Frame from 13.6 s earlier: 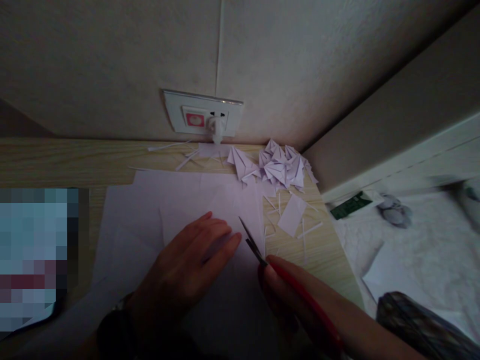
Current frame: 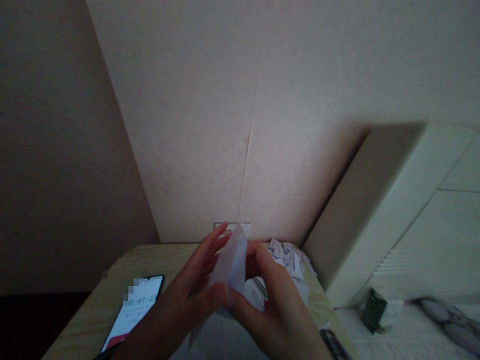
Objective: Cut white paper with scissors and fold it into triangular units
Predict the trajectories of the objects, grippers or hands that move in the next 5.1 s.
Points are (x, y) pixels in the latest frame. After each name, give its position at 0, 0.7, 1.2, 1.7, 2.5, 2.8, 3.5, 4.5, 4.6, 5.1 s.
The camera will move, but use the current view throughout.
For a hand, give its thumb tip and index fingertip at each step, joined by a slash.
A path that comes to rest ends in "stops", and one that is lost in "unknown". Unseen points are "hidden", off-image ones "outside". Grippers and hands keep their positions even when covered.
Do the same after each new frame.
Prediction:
creased white paper piece: (229, 270) (237, 269) (231, 282) (228, 300) (242, 319) (243, 325) (246, 272) (227, 278) (228, 278) (225, 275)
left hand: (211, 281)/(225, 227) (184, 249)/(198, 220) (182, 245)/(185, 234) (172, 253)/(165, 248) (195, 270)/(198, 265) unknown
right hand: (210, 296)/(225, 276) (256, 265)/(250, 264) (251, 275)/(243, 270) (243, 284)/(238, 281) (251, 281)/(244, 258) (258, 274)/(246, 257) (259, 252)/(253, 272) (246, 263)/(244, 275) (246, 262)/(247, 273) (247, 253)/(254, 239)

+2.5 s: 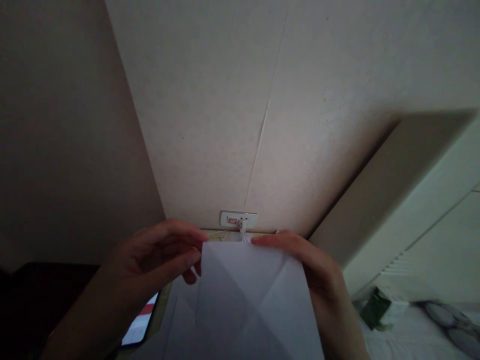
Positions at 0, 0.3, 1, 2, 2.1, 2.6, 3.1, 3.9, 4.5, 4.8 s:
creased white paper piece: (253, 305) (253, 310) (258, 259) (238, 263) (238, 263) (235, 260) (228, 257) (232, 241) (246, 232) (250, 232)
right hand: (263, 268)/(259, 244) (269, 263)/(258, 244) (272, 240)/(263, 260) (258, 250)/(254, 262) (258, 249)/(258, 261) (259, 240)/(265, 227) (254, 242)/(267, 245) (278, 260)/(263, 227) (247, 268)/(252, 237) (248, 259)/(257, 231)

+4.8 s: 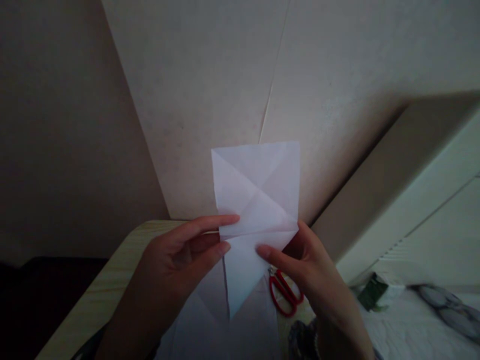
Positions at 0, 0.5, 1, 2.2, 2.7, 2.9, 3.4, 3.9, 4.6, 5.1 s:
creased white paper piece: (255, 220) (254, 222) (256, 222) (250, 213) (245, 216) (246, 214) (254, 219) (247, 216) (247, 211) (245, 204)
left hand: (231, 238)/(234, 223) (231, 238)/(234, 221) (232, 236)/(233, 220) (223, 236)/(222, 220) (218, 238)/(218, 217) (220, 237)/(222, 218) (222, 239)/(224, 219) (224, 238)/(221, 219) (224, 236)/(223, 216) (223, 232)/(220, 211)
right hand: (254, 245)/(261, 219) (276, 233)/(268, 223) (292, 236)/(280, 237) (281, 225)/(280, 247) (281, 222)/(278, 251) (280, 223)/(281, 242) (257, 243)/(259, 228) (266, 229)/(269, 237) (266, 227)/(271, 261) (250, 236)/(253, 268)

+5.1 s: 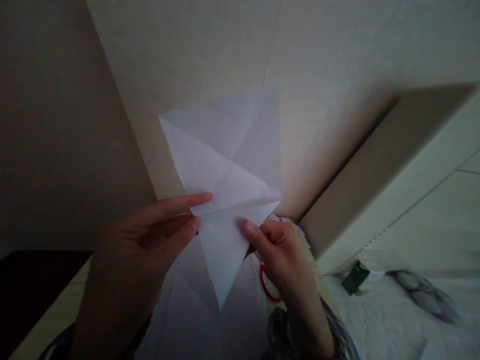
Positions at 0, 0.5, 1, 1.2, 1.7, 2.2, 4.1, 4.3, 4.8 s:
creased white paper piece: (229, 190) (221, 183) (209, 167) (224, 185) (231, 190) (229, 198) (240, 206) (238, 211) (237, 209)
left hand: (205, 217)/(202, 196) (202, 215)/(198, 192) (194, 208)/(187, 185) (203, 216)/(201, 193) (205, 222)/(202, 198) (204, 225)/(205, 203) unknown
right hand: (233, 222)/(236, 254) (220, 243)/(217, 281) (215, 279)/(208, 276) (218, 264)/(217, 240) (240, 227)/(247, 236) (260, 212)/(262, 229) (266, 211)/(267, 213) (257, 213)/(255, 211) (279, 207)/(288, 177)

